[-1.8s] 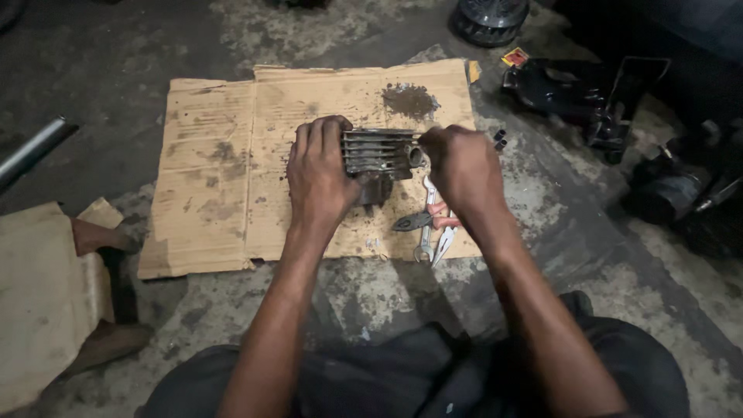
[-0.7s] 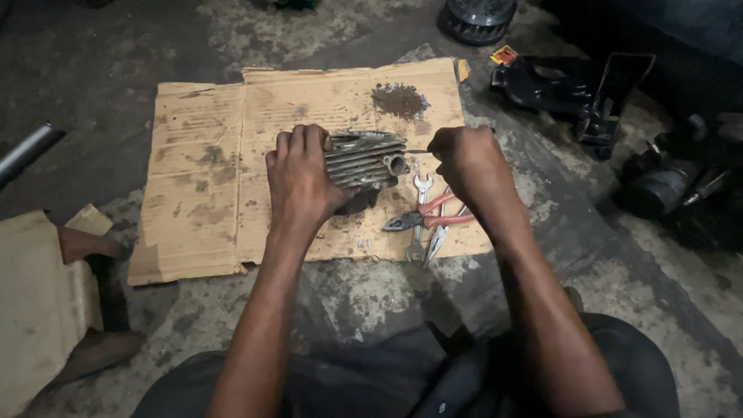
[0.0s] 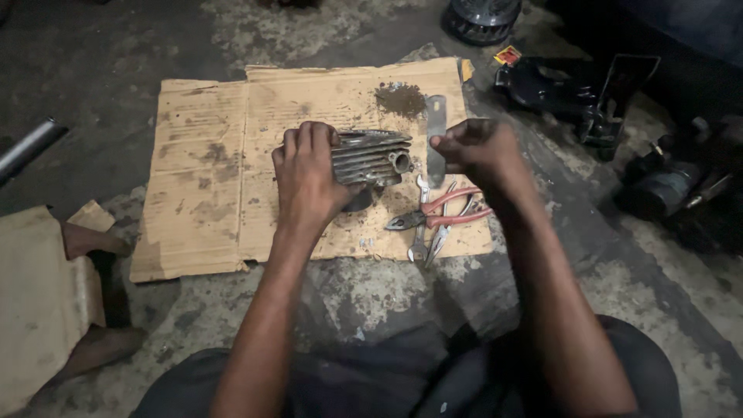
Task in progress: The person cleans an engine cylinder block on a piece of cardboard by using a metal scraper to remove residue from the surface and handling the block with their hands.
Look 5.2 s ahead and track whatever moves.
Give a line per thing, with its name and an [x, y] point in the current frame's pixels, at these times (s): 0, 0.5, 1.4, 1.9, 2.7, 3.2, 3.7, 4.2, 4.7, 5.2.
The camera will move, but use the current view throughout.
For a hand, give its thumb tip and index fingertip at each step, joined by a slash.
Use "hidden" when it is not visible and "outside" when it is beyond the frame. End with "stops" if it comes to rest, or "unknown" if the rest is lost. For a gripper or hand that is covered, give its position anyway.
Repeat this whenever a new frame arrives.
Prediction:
flat metal scraper blade: [437, 140] [449, 139] [412, 152] [437, 148] [461, 146] [451, 151] [443, 123] [405, 142] [397, 148] [396, 149]
left hand: [360, 184]/[332, 135] [364, 185]/[332, 138] [360, 185]/[332, 139] [353, 188]/[331, 142] [356, 186]/[332, 140] [362, 185]/[330, 137] [366, 184]/[335, 134] [360, 184]/[324, 114] stops
right hand: [436, 141]/[447, 145] [452, 137]/[457, 137] [416, 149]/[425, 153] [438, 152]/[439, 154] [457, 151]/[465, 151] [448, 150]/[466, 147] [445, 126]/[458, 105] [416, 148]/[419, 141] [426, 161]/[398, 140] [402, 153]/[391, 143]

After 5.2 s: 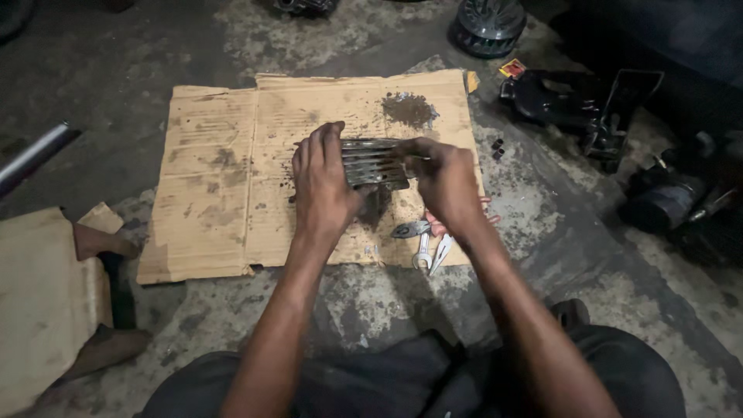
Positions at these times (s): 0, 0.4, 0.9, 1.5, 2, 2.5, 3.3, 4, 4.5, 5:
finned metal engine cylinder block: [366, 167] [366, 171] [365, 168] [361, 166] [359, 183] [357, 142] [346, 164] [340, 160] [353, 170] [358, 164]
flat metal scraper blade: [403, 156] [441, 150] [418, 146] [442, 151] [437, 143] [431, 134] [411, 153] [415, 148] [419, 144] [439, 133]
left hand: [370, 186]/[336, 123] [381, 201]/[334, 112] [370, 192]/[352, 149] [368, 184]/[354, 141] [302, 144]/[344, 154] [340, 144]/[292, 103] [346, 161]/[313, 140] [299, 142]/[280, 145] [325, 143]/[324, 150] [367, 178]/[330, 132]
right hand: [409, 159]/[398, 150] [428, 157]/[436, 146] [418, 159]/[415, 147] [442, 143]/[430, 153] [396, 139]/[402, 167] [401, 155]/[407, 113] [384, 172]/[388, 138] [384, 143]/[384, 147] [396, 146]/[394, 154] [467, 98]/[446, 105]

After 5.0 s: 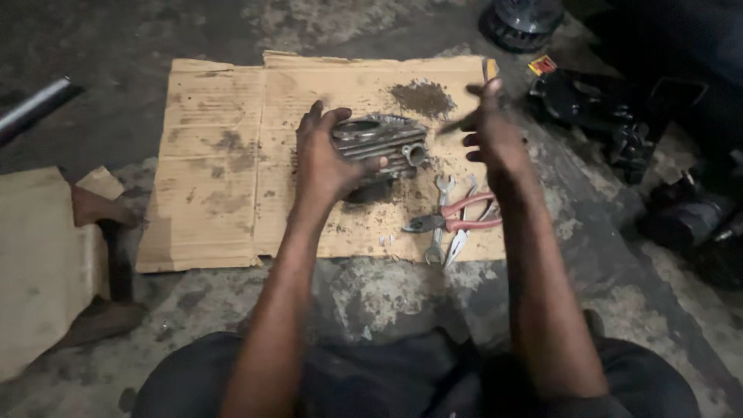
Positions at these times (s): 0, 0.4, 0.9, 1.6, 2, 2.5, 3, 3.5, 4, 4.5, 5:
flat metal scraper blade: [461, 123] [452, 126] [422, 161] [403, 161] [417, 159] [414, 165] [410, 155] [407, 160] [409, 164] [412, 166] [409, 172]
right hand: [495, 88]/[470, 94] [468, 126]/[457, 123] [442, 183]/[427, 167] [416, 169]/[408, 169] [451, 176]/[429, 164] [427, 168]/[440, 165] [420, 159]/[411, 144] [416, 169]/[418, 162] [421, 175]/[427, 171] [413, 167]/[423, 157] [410, 171]/[413, 161]

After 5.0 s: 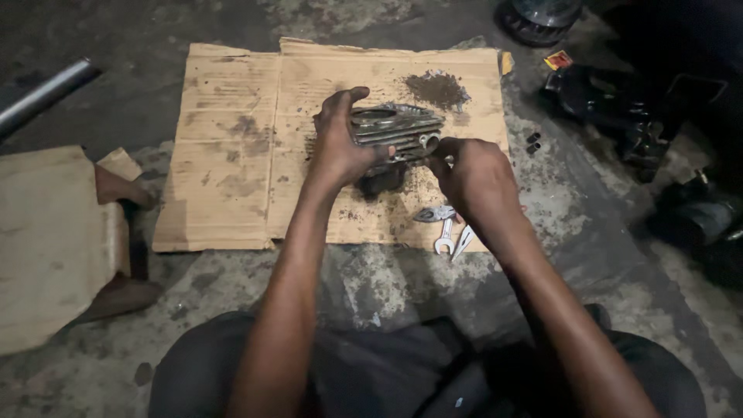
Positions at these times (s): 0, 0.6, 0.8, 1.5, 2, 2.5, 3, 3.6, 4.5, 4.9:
flat metal scraper blade: [428, 160] [414, 151] [440, 137] [424, 143] [410, 153] [424, 155] [414, 150] [434, 154] [421, 136] [414, 141]
right hand: [430, 160]/[433, 150] [420, 157]/[429, 150] [439, 142]/[437, 135] [449, 154]/[420, 143] [426, 172]/[427, 167] [432, 162]/[428, 157] [429, 156]/[420, 150] [439, 161]/[443, 150] [426, 148]/[424, 136] [449, 146]/[416, 135]

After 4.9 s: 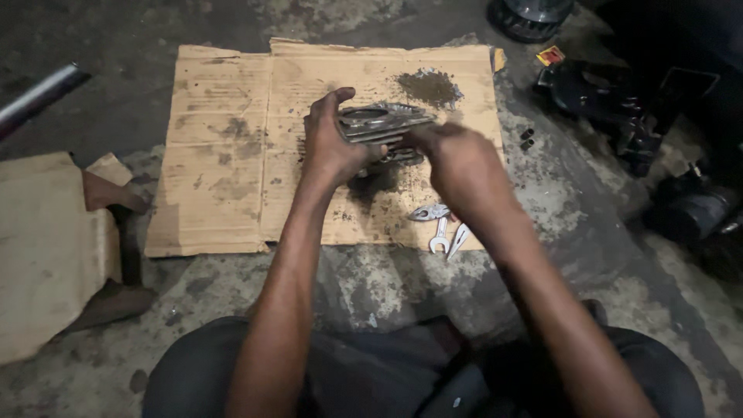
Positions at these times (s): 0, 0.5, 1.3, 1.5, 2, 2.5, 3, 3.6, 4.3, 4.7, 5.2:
flat metal scraper blade: [405, 143] [400, 149] [424, 126] [415, 133] [424, 128] [432, 130] [419, 137] [423, 136] [430, 148] [420, 145] [436, 149]
right hand: [440, 148]/[407, 137] [419, 168]/[412, 157] [451, 137]/[434, 130] [435, 142]/[417, 133] [455, 142]/[434, 127] [464, 127]/[437, 120] [434, 146]/[419, 136] [438, 140]/[422, 129] [429, 149]/[441, 158] [428, 145]/[428, 150] [447, 149]/[447, 146]

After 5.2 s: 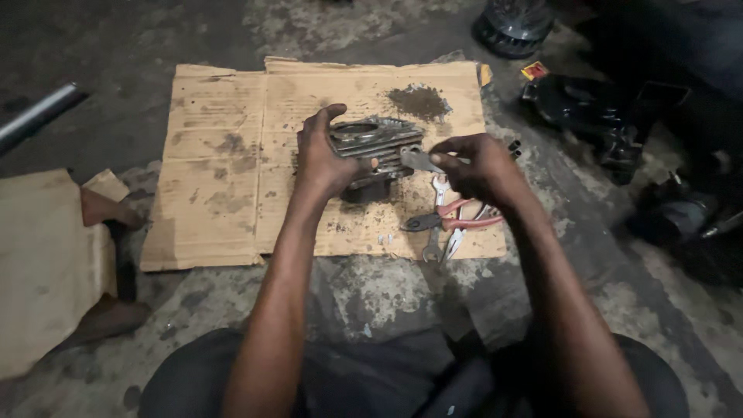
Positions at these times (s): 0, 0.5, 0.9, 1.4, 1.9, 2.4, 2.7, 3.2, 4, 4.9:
flat metal scraper blade: [425, 161] [418, 165] [417, 157] [430, 147] [413, 159] [404, 174] [408, 164] [425, 164] [397, 171] [421, 161]
right hand: [436, 162]/[436, 159] [424, 163]/[428, 156] [420, 156]/[426, 146] [444, 152]/[441, 140] [419, 165]/[428, 157] [406, 177]/[418, 174] [420, 171]/[426, 171] [426, 166]/[441, 162] [400, 175]/[402, 169] [424, 161]/[432, 158]

